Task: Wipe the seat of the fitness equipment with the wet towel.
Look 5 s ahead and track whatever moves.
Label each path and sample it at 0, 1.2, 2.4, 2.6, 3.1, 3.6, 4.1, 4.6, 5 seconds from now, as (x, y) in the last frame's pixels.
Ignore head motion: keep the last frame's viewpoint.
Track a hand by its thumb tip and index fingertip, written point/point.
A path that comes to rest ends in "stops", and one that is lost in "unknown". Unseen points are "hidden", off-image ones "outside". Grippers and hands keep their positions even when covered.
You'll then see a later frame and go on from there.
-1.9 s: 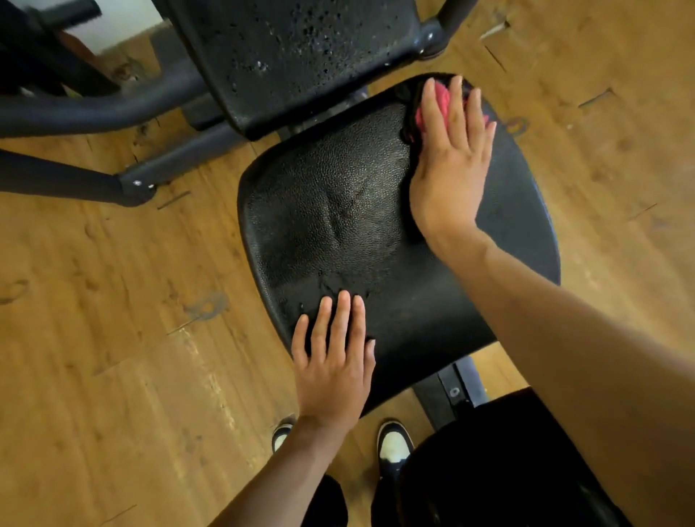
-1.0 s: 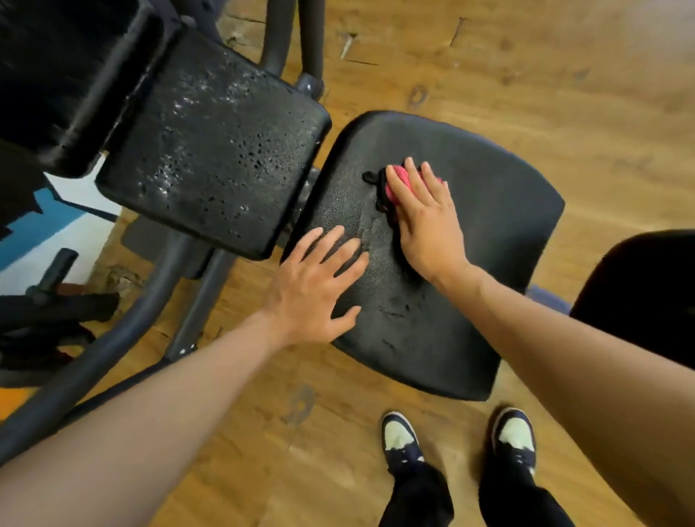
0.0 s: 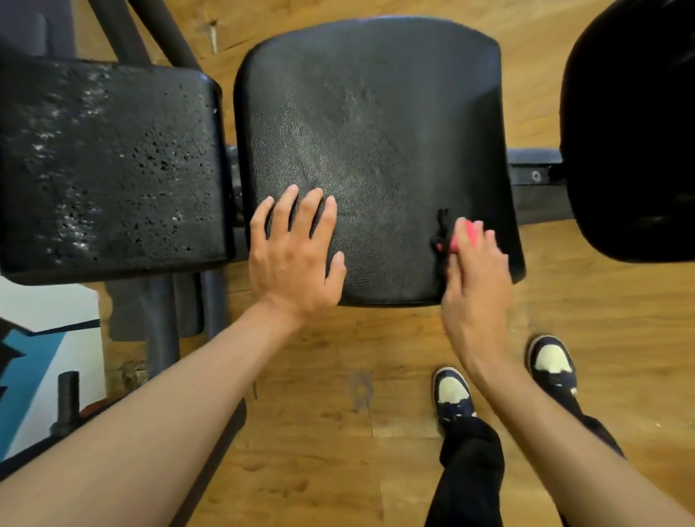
pink towel with black trim: (464, 238) (346, 166) (386, 193) (340, 35) (411, 56) (466, 82) (283, 30) (274, 22) (323, 27)
right hand: (453, 256)/(457, 221) (352, 180)/(338, 149) (385, 215)/(367, 175) (341, 55)/(328, 10) (403, 71)/(402, 37) (465, 102)/(464, 70) (284, 21)/(278, 29) (256, 32)/(265, 44) outside/(338, 21)

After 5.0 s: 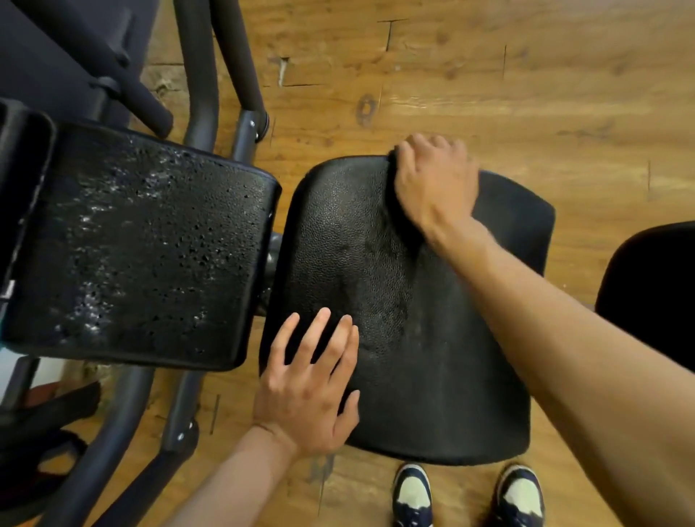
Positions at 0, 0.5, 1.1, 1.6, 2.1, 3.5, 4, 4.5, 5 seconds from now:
pink towel with black trim: (397, 158) (514, 182) (545, 191) (522, 234) (475, 302) (497, 457) (494, 456) (487, 470) (496, 464)
left hand: (348, 383)/(345, 325) (347, 382)/(343, 324) (346, 382)/(342, 321) (346, 381)/(343, 321) (349, 380)/(344, 320) (399, 450)/(392, 390) (367, 452)/(408, 412) (354, 467)/(413, 435) (352, 453)/(415, 430)
right hand: (412, 142)/(412, 152) (522, 181)/(517, 173) (557, 191)/(547, 186) (512, 245)/(526, 215) (465, 319)/(470, 282) (497, 466)/(501, 447) (485, 444)/(488, 448) (489, 459)/(466, 476) (498, 453)/(472, 471)

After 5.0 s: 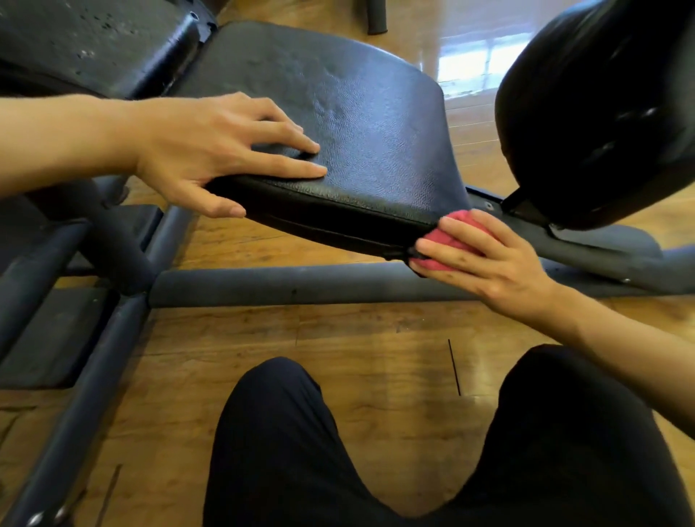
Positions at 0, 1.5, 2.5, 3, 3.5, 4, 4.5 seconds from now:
pink towel with black trim: (447, 242) (417, 232) (301, 210) (235, 183) (232, 177) (318, 208) (408, 226)
left hand: (265, 218)/(334, 167) (270, 213)/(337, 160) (210, 220)/(268, 141) (176, 227)/(255, 135) (177, 218)/(254, 134) (193, 221)/(264, 131) (208, 221)/(268, 124)
right hand: (452, 251)/(421, 244) (416, 232)/(384, 217) (305, 219)/(258, 199) (229, 204)/(187, 176) (226, 195)/(189, 174) (324, 207)/(277, 179) (409, 228)/(382, 192)

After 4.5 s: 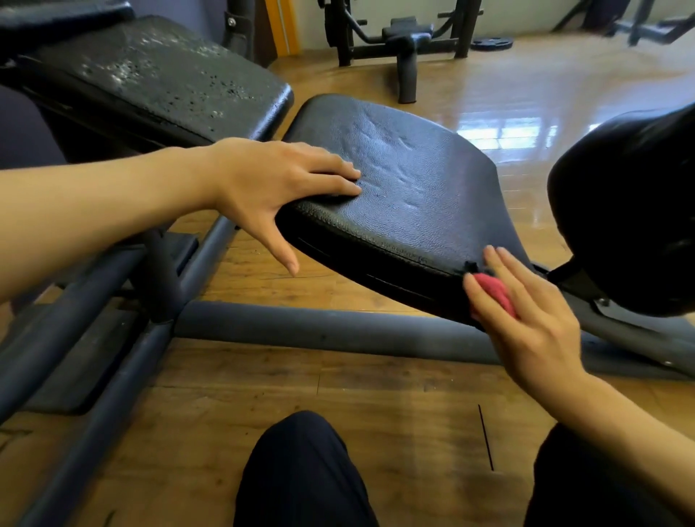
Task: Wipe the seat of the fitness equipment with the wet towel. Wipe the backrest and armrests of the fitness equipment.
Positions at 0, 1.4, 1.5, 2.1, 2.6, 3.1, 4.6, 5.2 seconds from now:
pink towel with black trim: (490, 294) (417, 209) (396, 196) (286, 69) (229, 19) (212, 91) (255, 70) (253, 71)
left hand: (306, 272)/(362, 186) (343, 228)/(362, 180) (345, 226)/(356, 178) (191, 77)/(186, 51) (77, 1)/outside (50, 15)/(57, 2) (52, 31)/(58, 4) (54, 29)/(57, 4)
right hand: (485, 295)/(471, 261) (419, 220)/(399, 192) (400, 201)/(380, 176) (280, 52)/(282, 69) outside/(230, 31) (205, 89)/(230, 85) (247, 70)/(272, 64) (241, 74)/(262, 68)

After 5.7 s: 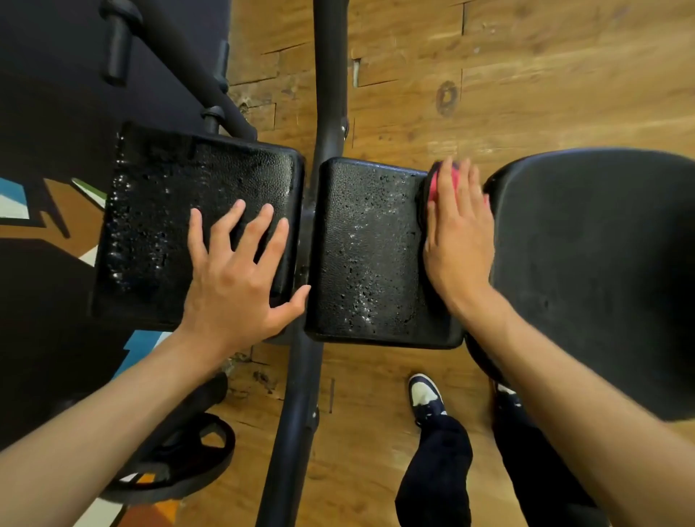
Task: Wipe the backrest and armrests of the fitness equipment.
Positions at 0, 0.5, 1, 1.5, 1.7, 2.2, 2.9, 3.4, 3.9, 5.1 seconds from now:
pink towel with black trim: (444, 185) (437, 176) (431, 203) (431, 293) (435, 199) (443, 206) (380, 162) (426, 165) (446, 169) (396, 222)
right hand: (437, 203)/(453, 166) (430, 192)/(446, 155) (420, 219)/(431, 184) (423, 312)/(426, 272) (425, 217)/(436, 180) (433, 224)/(437, 188) (377, 167)/(376, 141) (427, 157)/(433, 171) (449, 163)/(451, 181) (384, 237)/(381, 201)

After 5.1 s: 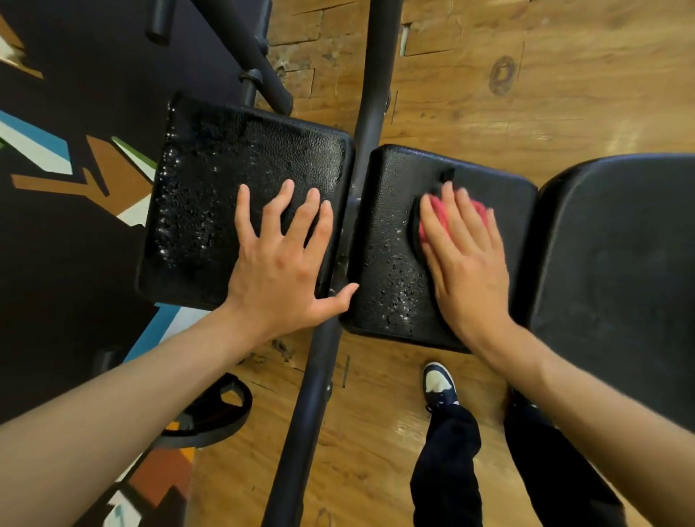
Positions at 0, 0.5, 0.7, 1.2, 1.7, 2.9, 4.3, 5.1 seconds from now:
pink towel with black trim: (447, 219) (401, 153) (386, 281) (375, 274) (370, 310) (398, 300) (497, 173) (393, 137)
left hand: (346, 277)/(312, 203) (331, 268)/(313, 202) (345, 264)/(312, 201) (352, 270)/(314, 200) (355, 271)/(315, 201) (354, 266)/(315, 201) (347, 263)/(314, 200) (345, 266)/(313, 202)
right hand: (433, 234)/(434, 195) (386, 171)/(378, 136) (379, 304)/(356, 277) (346, 301)/(338, 300) (360, 327)/(333, 303) (387, 315)/(387, 274) (499, 180)/(508, 141) (393, 139)/(402, 141)

